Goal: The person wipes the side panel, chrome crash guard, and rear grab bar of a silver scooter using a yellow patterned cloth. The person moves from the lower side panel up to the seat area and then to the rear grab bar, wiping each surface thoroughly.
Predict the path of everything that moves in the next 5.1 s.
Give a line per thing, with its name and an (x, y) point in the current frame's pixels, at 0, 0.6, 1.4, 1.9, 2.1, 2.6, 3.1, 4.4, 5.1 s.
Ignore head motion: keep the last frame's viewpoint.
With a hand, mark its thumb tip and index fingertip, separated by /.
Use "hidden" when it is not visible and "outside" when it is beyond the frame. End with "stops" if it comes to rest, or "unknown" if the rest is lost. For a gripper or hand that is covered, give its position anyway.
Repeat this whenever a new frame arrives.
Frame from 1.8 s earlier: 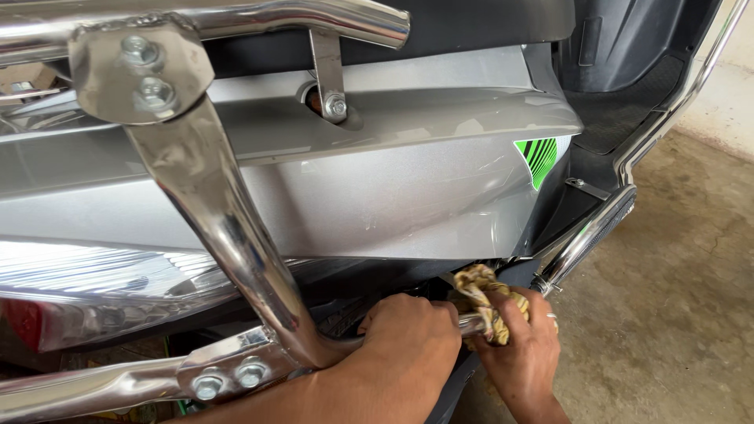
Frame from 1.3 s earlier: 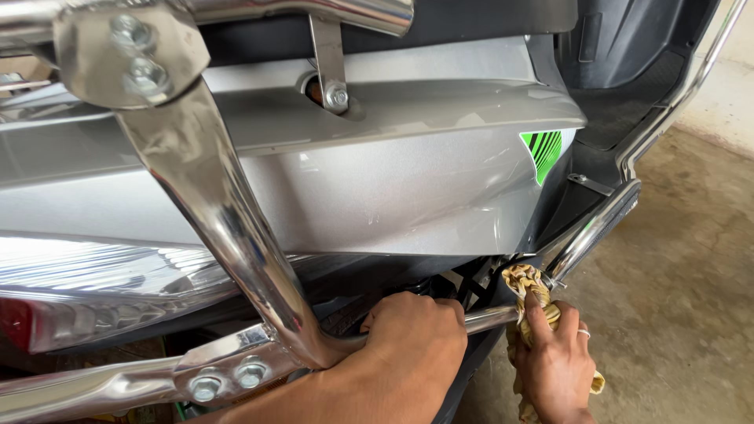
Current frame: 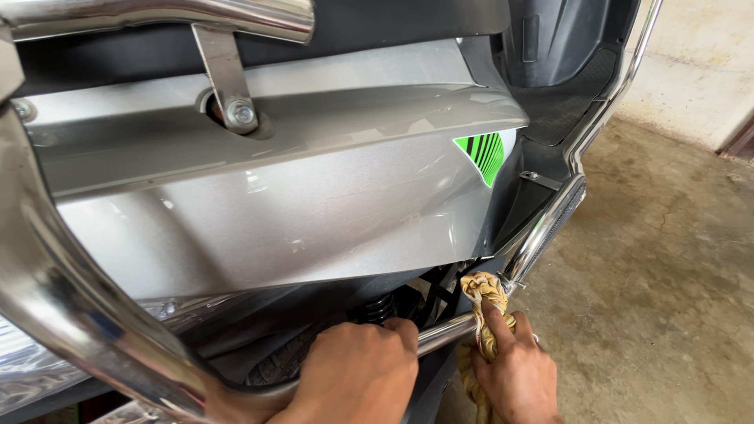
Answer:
yellow patterned cloth: (485, 324) (480, 335) (478, 331) (476, 330) (470, 329) (474, 325) (441, 325) outside outside
left hand: (391, 368)/(384, 323) (368, 316)/(348, 303) (354, 322)/(351, 325) (351, 329)/(352, 324) (350, 331)/(349, 324) (343, 321)/(341, 325) (357, 316)/(345, 329) unknown
right hand: (477, 355)/(485, 296) (476, 351)/(483, 292) (476, 339)/(474, 285) (469, 333)/(469, 284) (463, 333)/(466, 285) (467, 334)/(469, 277) (435, 350)/(435, 279) outside/(226, 386) outside/(192, 390)

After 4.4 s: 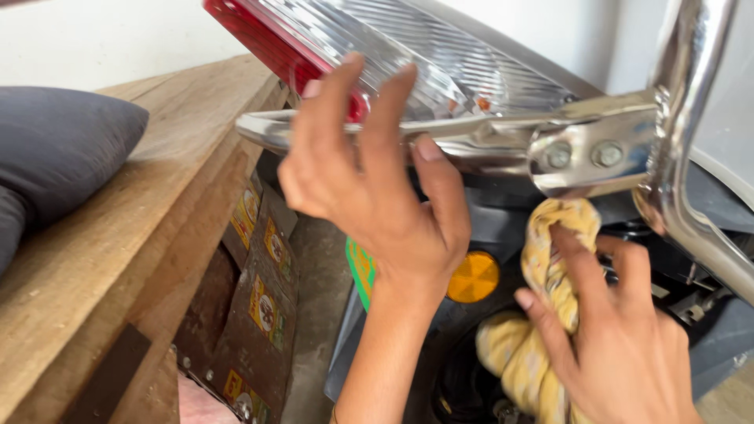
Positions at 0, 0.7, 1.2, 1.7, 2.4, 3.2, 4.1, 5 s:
yellow patterned cloth: (544, 309) (495, 305) (512, 306) (519, 307) (501, 330) (506, 337) (523, 329) (513, 330)
left hand: (427, 139)/(402, 69) (460, 184)/(444, 136) (459, 186)/(446, 140) (454, 181)/(448, 143) (469, 192)/(453, 146) (486, 191)/(458, 148) (494, 192)/(477, 150) (495, 188)/(475, 145)
right hand: (527, 299)/(565, 234) (491, 295)/(506, 246) (524, 273)/(515, 231) (520, 282)/(511, 265) (504, 278)/(523, 257) (524, 296)/(524, 264) (529, 302)/(528, 255) (527, 314)/(519, 257)

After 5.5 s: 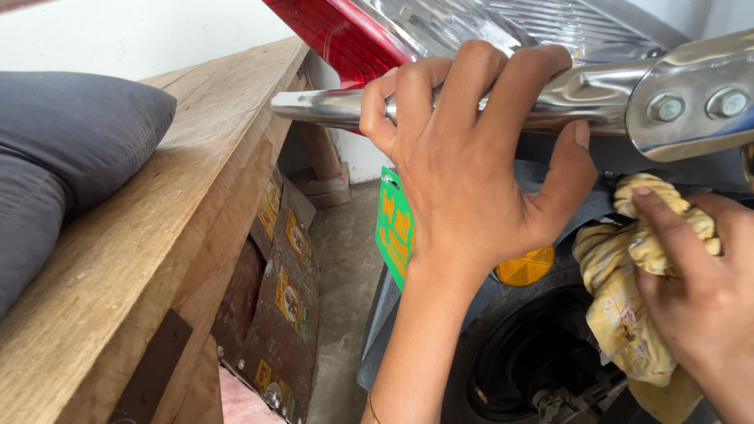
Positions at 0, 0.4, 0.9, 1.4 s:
yellow patterned cloth: (630, 277) (638, 298) (593, 312) (606, 284)
left hand: (579, 129)/(556, 70) (580, 143)/(554, 68) (607, 151)/(573, 62) (460, 147)/(475, 62)
right hand: (645, 258)/(650, 202) (662, 268)/(676, 202) (597, 271)/(585, 210) (587, 248)/(564, 175)

